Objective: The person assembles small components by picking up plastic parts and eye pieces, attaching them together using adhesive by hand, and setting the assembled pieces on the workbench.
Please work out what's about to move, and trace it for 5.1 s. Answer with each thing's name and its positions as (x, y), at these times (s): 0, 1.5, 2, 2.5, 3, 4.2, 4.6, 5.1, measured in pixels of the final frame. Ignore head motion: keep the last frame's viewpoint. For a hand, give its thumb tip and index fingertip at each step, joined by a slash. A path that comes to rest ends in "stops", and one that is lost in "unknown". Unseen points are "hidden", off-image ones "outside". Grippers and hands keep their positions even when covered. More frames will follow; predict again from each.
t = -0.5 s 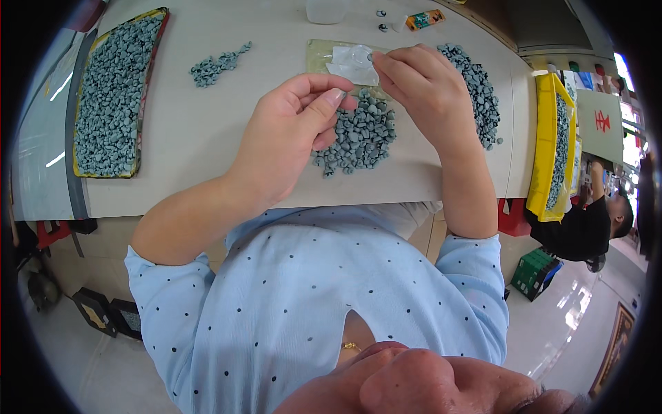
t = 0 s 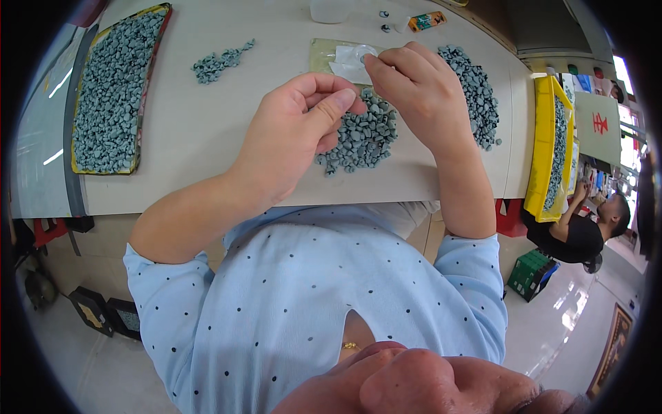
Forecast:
tiny dark eye piece: (364, 59) (357, 93) (354, 95) (360, 91) (360, 89) (364, 94) (360, 91) (362, 87)
left hand: (346, 91)/(354, 94) (337, 79)/(338, 117) (336, 78)/(345, 110) (339, 78)/(351, 105) (336, 82)/(352, 108) (348, 89)/(357, 109) (348, 87)/(351, 112) (346, 88)/(358, 112)
right hand: (387, 83)/(375, 63) (367, 101)/(373, 95) (361, 104)/(367, 98) (366, 100)/(370, 90) (367, 98)/(371, 90) (364, 100)/(369, 98) (363, 100)/(367, 93) (367, 103)/(368, 84)

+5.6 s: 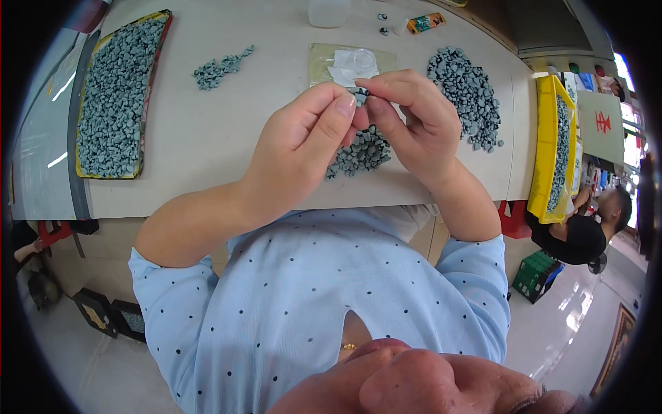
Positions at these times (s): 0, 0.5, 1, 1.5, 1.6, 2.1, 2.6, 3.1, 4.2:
left hand: (346, 103)/(359, 125) (315, 82)/(324, 106) (253, 36)/(266, 36) (157, 14)/(167, 13) (161, 17)/(172, 18) (234, 46)/(222, 39) (245, 40)/(241, 37) (232, 45)/(230, 39) (295, 228)/(302, 233)
right hand: (373, 101)/(364, 84) (370, 121)/(357, 110) (396, 92)/(390, 82) (397, 85)/(390, 77) (397, 87)/(389, 78) (391, 95)/(384, 85) (380, 97)/(375, 88) (392, 91)/(391, 83) (429, 137)/(436, 127)

